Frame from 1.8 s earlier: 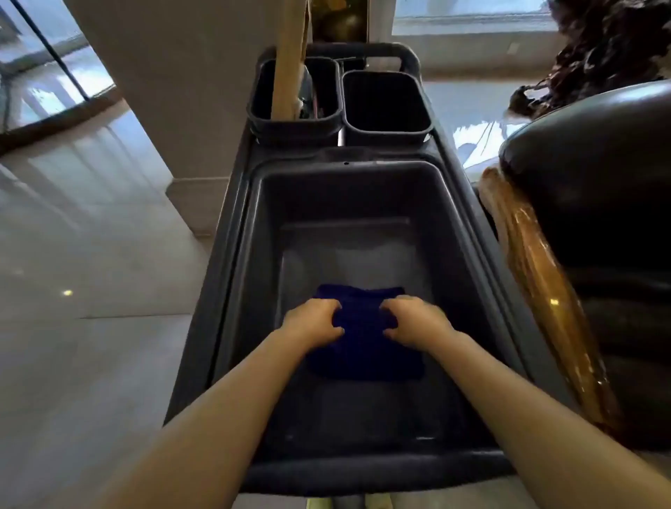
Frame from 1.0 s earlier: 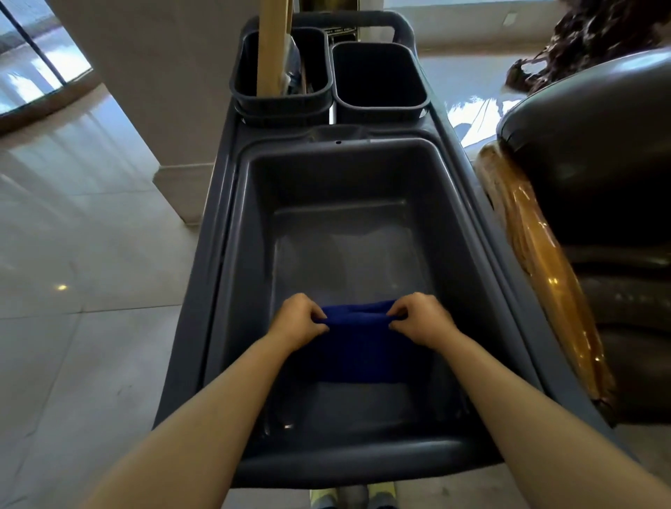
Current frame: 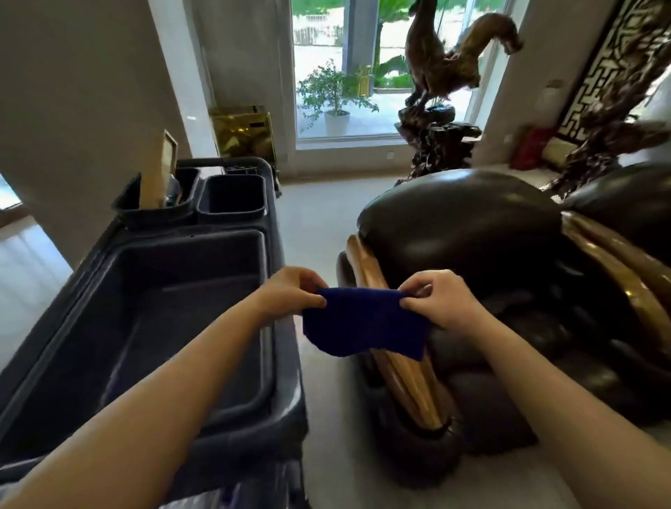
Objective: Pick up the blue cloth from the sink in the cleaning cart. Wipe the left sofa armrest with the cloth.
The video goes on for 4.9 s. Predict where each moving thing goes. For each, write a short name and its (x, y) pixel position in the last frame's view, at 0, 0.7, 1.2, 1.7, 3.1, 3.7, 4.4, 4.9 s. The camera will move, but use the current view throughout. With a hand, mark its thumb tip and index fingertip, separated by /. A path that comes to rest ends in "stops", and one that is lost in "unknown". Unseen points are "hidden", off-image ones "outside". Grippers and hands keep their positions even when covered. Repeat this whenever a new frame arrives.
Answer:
blue cloth: (364, 320) (430, 327) (403, 318) (402, 317) (377, 277) (372, 268) stops
left hand: (320, 304)/(328, 297) (401, 320)/(408, 313) (385, 314)/(386, 310) (397, 312)/(386, 298) (376, 278)/(365, 266) (370, 271)/(366, 255) (367, 266)/(363, 253) (364, 265)/(363, 257)
right hand: (401, 305)/(396, 297) (448, 315)/(447, 309) (417, 310)/(415, 305) (406, 311)/(409, 296) (379, 275)/(388, 264) (375, 265)/(378, 252) (377, 264)/(372, 250) (375, 261)/(370, 256)

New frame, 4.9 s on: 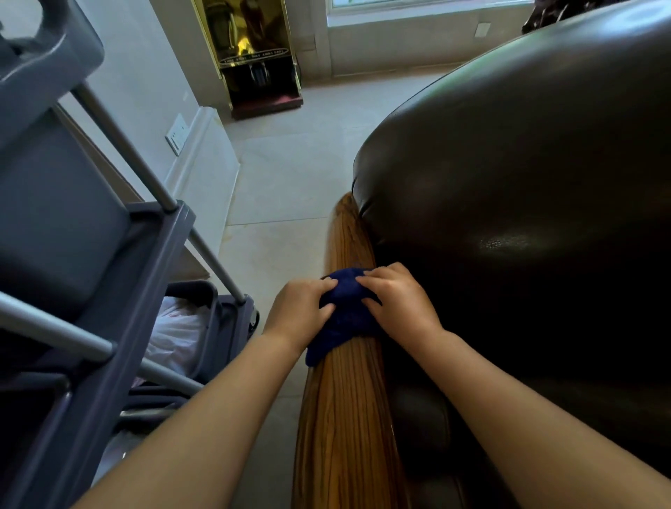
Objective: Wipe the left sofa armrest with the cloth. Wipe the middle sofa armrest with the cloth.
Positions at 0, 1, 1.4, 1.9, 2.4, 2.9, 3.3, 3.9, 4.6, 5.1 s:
blue cloth: (348, 309) hidden hidden hidden hidden hidden hidden outside outside outside

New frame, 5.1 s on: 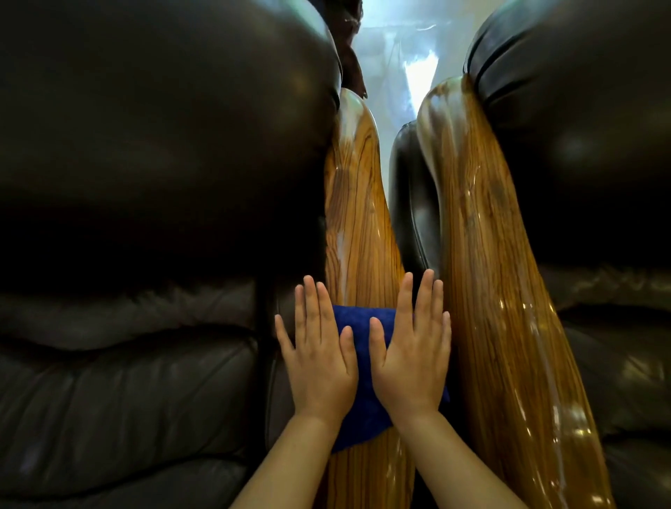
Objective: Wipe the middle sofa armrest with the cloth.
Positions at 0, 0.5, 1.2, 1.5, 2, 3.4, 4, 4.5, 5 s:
blue cloth: (363, 369) (365, 286) (357, 221) (356, 205) (356, 200) outside outside outside outside
left hand: (341, 324)/(316, 287) (349, 275)/(327, 229) (356, 220)/(346, 182) (354, 197)/(348, 152) (337, 188)/(348, 146) outside outside outside outside
right hand: (375, 315)/(411, 277) (386, 253)/(408, 213) (367, 216)/(377, 177) (367, 199)/(373, 159) (375, 189)/(374, 162) outside outside outside outside

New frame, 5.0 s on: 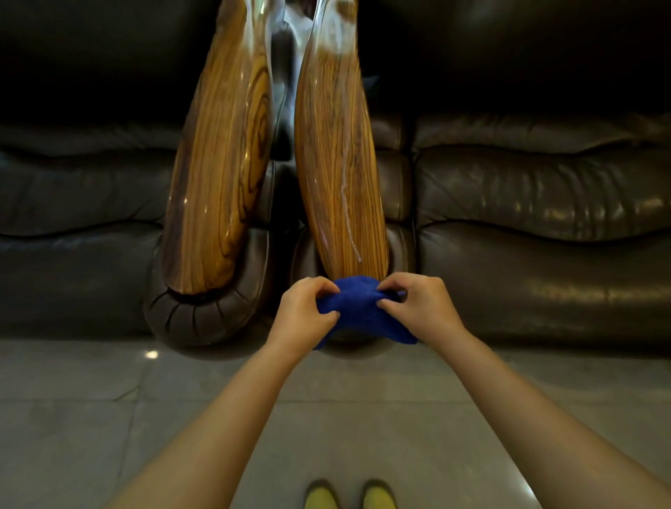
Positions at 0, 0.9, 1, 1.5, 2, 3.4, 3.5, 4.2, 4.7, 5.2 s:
blue cloth: (359, 307) (355, 282) (358, 283) (357, 264) (346, 223) (335, 82) (334, 69) (336, 28) (335, 19) (337, 25)
left hand: (337, 310)/(341, 288) (331, 263)/(323, 240) (334, 252)/(307, 225) (342, 226)/(319, 200) (326, 176)/(306, 152) (324, 52)/(305, 31) (323, 39)/(304, 18) (328, 38)/outside (322, 22)/outside (323, 10)/(331, 2)
right hand: (378, 301)/(370, 289) (376, 268)/(382, 243) (380, 256)/(406, 230) (369, 224)/(398, 200) (357, 174)/(385, 146) (345, 46)/(368, 36) (343, 35)/(367, 22) (348, 34)/outside (351, 21)/outside (353, 14)/(351, 18)

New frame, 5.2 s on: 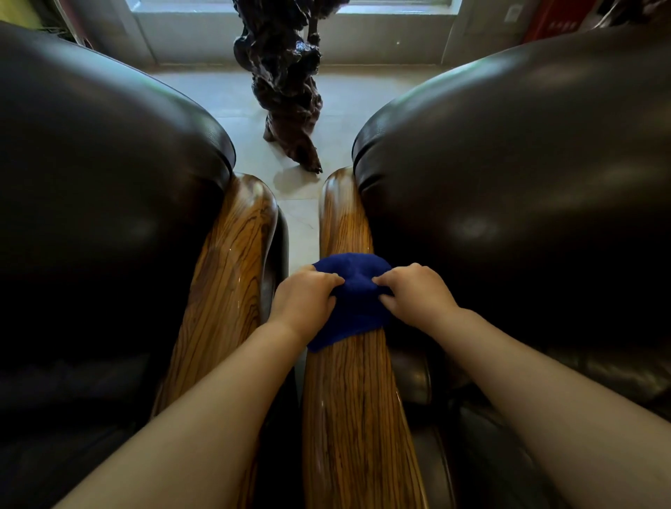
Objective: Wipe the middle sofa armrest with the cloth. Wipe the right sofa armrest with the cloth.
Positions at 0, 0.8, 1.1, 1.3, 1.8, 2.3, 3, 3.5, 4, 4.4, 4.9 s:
blue cloth: (354, 298) hidden hidden hidden hidden hidden outside outside outside outside outside

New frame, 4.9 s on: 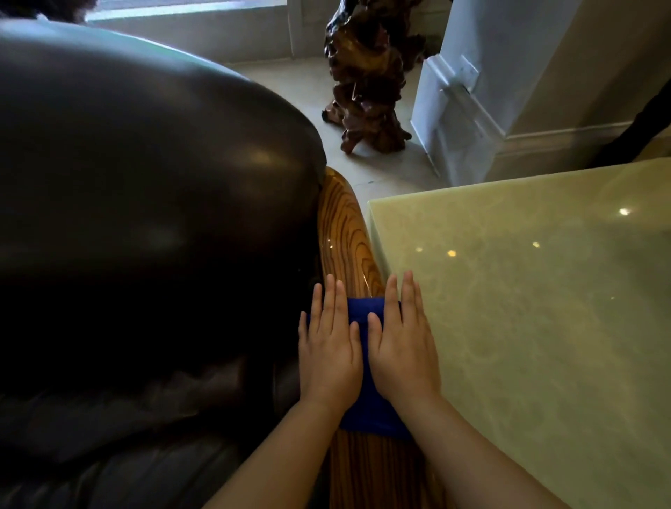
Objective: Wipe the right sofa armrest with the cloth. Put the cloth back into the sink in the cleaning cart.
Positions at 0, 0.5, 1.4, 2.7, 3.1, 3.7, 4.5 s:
blue cloth: (366, 363) (353, 290) (358, 289) hidden hidden hidden hidden
left hand: (352, 321)/(336, 281) (339, 293)/(332, 251) (341, 271)/(345, 260) unknown
right hand: (372, 311)/(395, 274) (365, 288)/(371, 243) (372, 270)/(367, 258) unknown

